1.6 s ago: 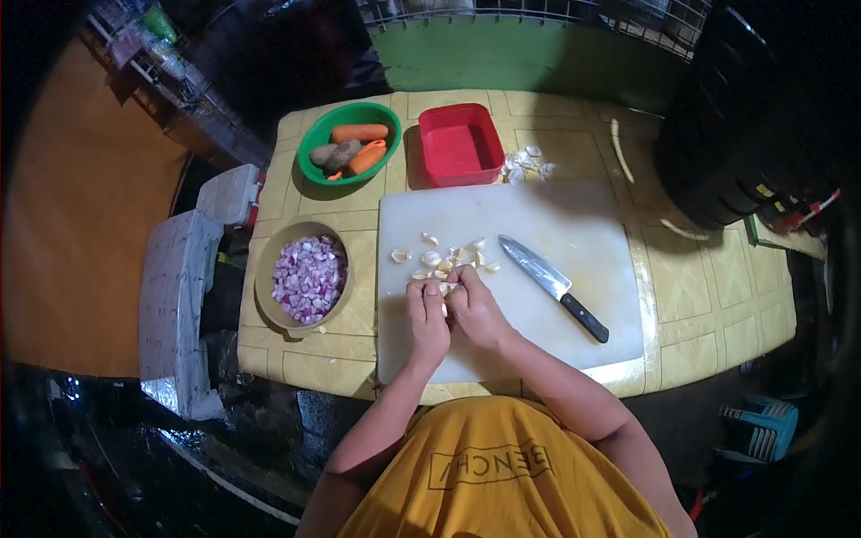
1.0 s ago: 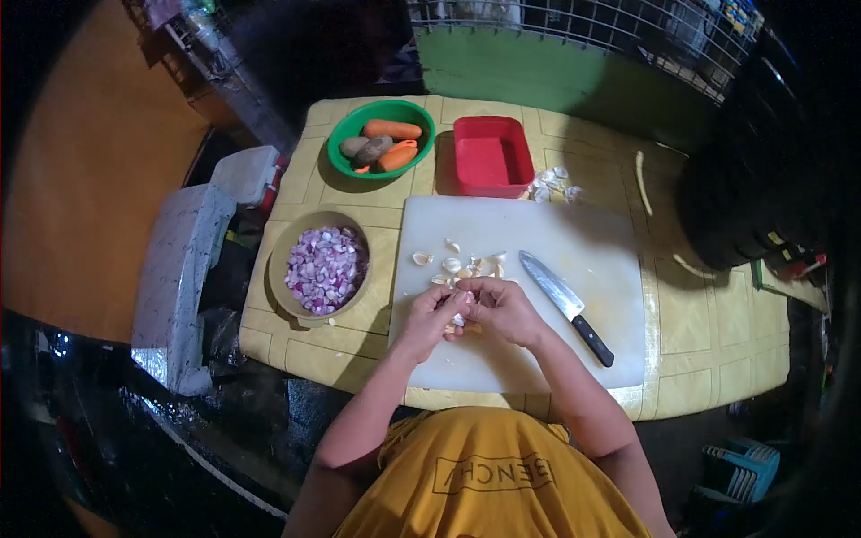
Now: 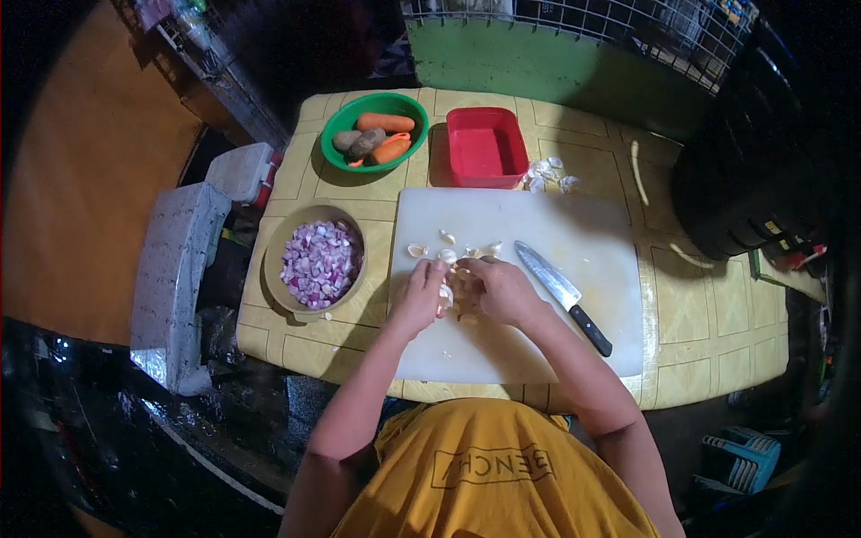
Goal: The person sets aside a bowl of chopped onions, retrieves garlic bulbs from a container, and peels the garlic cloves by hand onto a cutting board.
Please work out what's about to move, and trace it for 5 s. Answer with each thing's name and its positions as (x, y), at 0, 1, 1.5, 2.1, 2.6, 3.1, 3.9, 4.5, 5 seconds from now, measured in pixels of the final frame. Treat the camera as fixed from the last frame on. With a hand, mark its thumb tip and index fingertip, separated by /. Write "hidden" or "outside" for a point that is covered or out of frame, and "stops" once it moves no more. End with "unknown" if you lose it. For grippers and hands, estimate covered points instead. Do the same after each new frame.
garlic bulb: (445, 293) (465, 281) (470, 275) (460, 281) (457, 305) (464, 289) (473, 284) (446, 285) (459, 294)
left hand: (439, 262)/(445, 271) (469, 280)/(469, 278) (461, 274)/(459, 270) (462, 271)/(466, 280) (462, 265)/(466, 275) (447, 276)/(458, 285) (475, 298)/(476, 277) (454, 292)/(442, 277) (449, 292)/(442, 286)
right hand: (475, 287)/(466, 270) (482, 274)/(474, 273) (480, 273)/(476, 262) (469, 274)/(466, 270) (468, 281)/(473, 264) (457, 292)/(469, 292) (492, 269)/(487, 287) (569, 181)/(572, 175) (484, 325)/(481, 308)

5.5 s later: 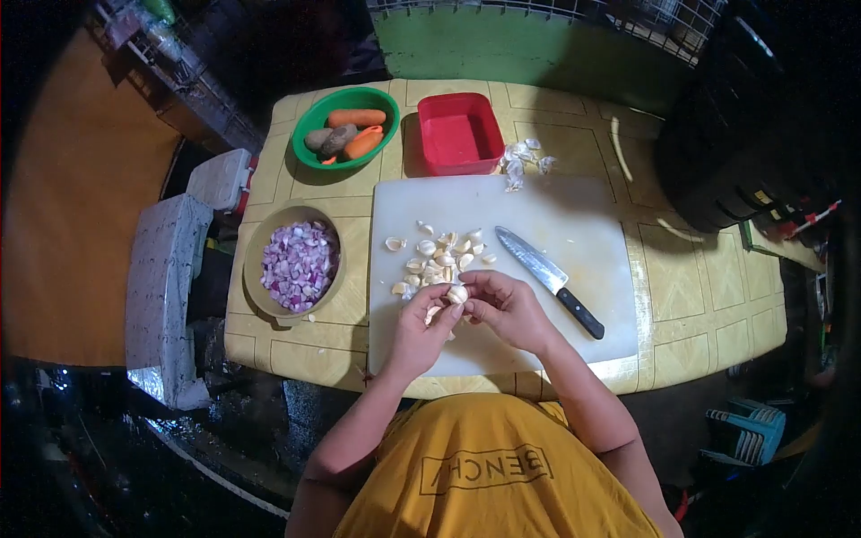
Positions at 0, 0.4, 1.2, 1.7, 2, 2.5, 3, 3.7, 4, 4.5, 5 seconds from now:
garlic bulb: (456, 295) (457, 305) (409, 300) (436, 269) (437, 284) (439, 292) (435, 282) (442, 276) (441, 285) (442, 288) (451, 278)
left hand: (456, 309)/(456, 290) (452, 317)/(452, 290) (405, 272)/(407, 285) (432, 274)/(435, 265) (421, 280)/(430, 279) (422, 277)/(435, 285) (414, 276)/(422, 272) (417, 256)/(438, 268) (423, 259)/(448, 266) (439, 268)/(449, 273) (434, 247)/(454, 253)
right hand: (466, 307)/(459, 287) (468, 310)/(466, 297) (492, 237)/(486, 231) (443, 273)/(441, 271) (440, 293)/(444, 283) (451, 282)/(440, 278) (432, 288)/(442, 286) (454, 270)/(445, 280) (453, 281)/(458, 278) (467, 282)/(469, 271) (460, 269)/(464, 264)

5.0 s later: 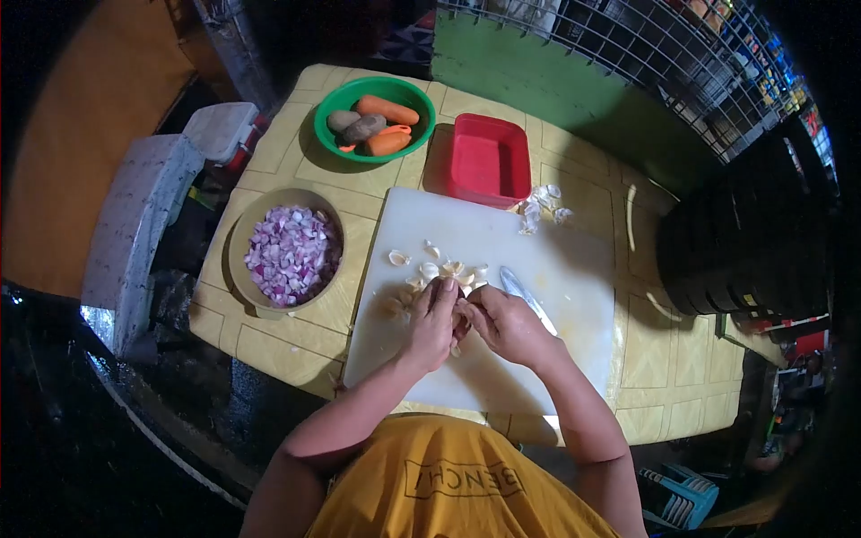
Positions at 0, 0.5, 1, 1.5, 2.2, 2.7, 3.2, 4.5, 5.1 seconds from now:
black-handled kitchen knife: (543, 320) (543, 320) (543, 320) (543, 320) (543, 320) (543, 320) (543, 320) (564, 362) (579, 385)
garlic bulb: (457, 316) (435, 313) (448, 322) (434, 320) (444, 328) (443, 321) hidden hidden hidden
left hand: (448, 280)/(464, 289) (422, 284)/(447, 274) (439, 297)/(453, 287) (410, 294)/(429, 298) (434, 314)/(445, 327) (431, 321)/(441, 324) (446, 317)/(441, 288) (451, 378)/(450, 376) (529, 370)/(539, 356)
right hand: (470, 310)/(475, 305) (560, 210)/(562, 209) (450, 315)/(453, 303) (565, 225)/(563, 215) (446, 330)/(449, 334) (450, 321)/(445, 327) (487, 326)/(492, 303) (573, 406)/(586, 396) (585, 425)/(599, 411)

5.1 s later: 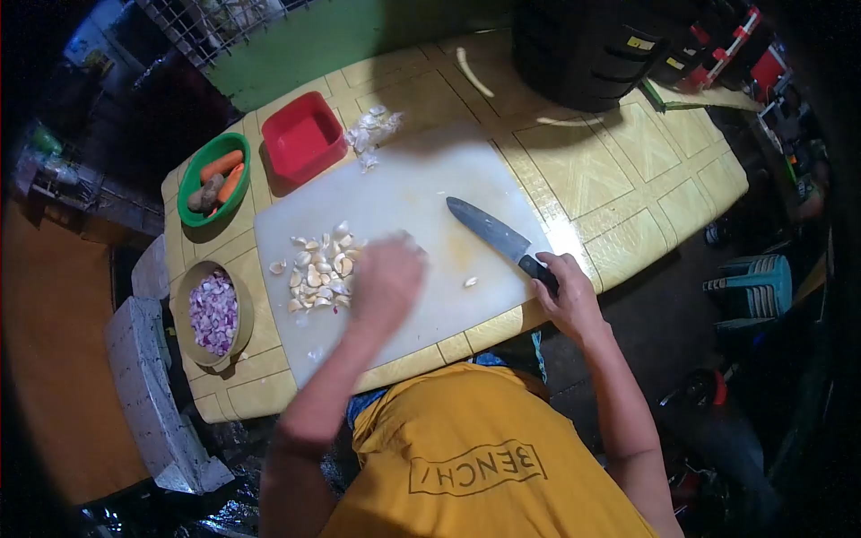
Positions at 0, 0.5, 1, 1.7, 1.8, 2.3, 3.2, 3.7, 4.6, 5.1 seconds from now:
black-handled kitchen knife: (511, 247) (486, 297) (476, 294) (490, 279) (489, 276) (539, 222) (528, 158) (579, 164) hidden hidden
tan bowl of chopped onions: (213, 315) (213, 315) (213, 315) (213, 315) (213, 315) (212, 313) (436, 221) (496, 202) (514, 179) (518, 170)
left hand: (422, 268)/(418, 249) (481, 231)/(477, 181) (541, 271)/(538, 212) (471, 277)/(470, 264) (458, 267)/(459, 256) (183, 338)/(171, 339) (376, 265)/(367, 234) (313, 241)/(312, 227) (251, 368)/(235, 363) (372, 432)/(374, 434)
right hand: (540, 283)/(544, 258) (512, 343)/(502, 311) (509, 342)/(504, 314) (521, 300)/(505, 294) (517, 301)/(505, 292) (523, 275)/(530, 271) (493, 228)/(500, 210) (548, 209)/(556, 205) (546, 204)/(554, 200) (508, 247)/(510, 236)

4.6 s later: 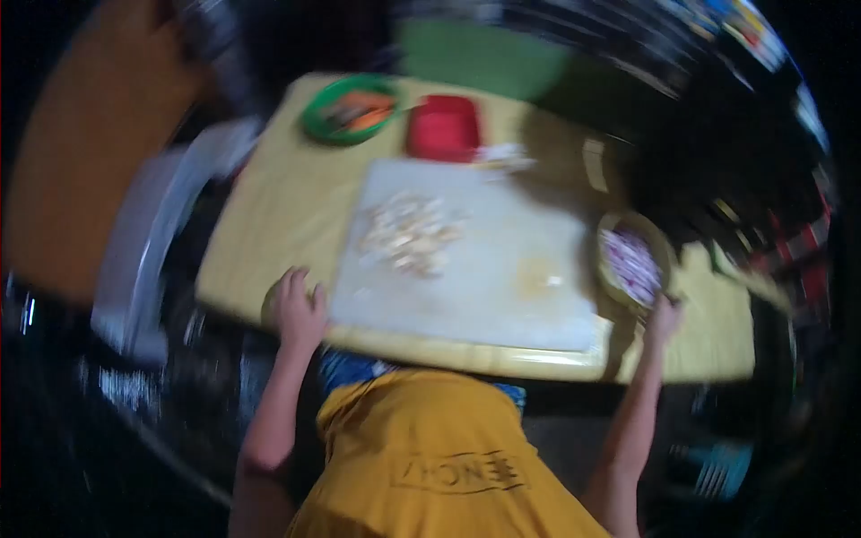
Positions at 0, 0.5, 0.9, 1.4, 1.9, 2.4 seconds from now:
black-handled kitchen knife: hidden hidden (591, 250) (591, 257) (587, 257) (587, 267)
left hand: (318, 288)/(302, 270) (360, 438)/(357, 440) (316, 419)/(314, 420) (263, 419)/(263, 421) (167, 297)/(162, 293) (355, 295)/(334, 247)
right hand: (659, 290)/(663, 291) (645, 302)/(645, 296) (590, 278)/(604, 278) (578, 282)/(586, 286) (572, 288)/(576, 280) (579, 299)/(589, 288)

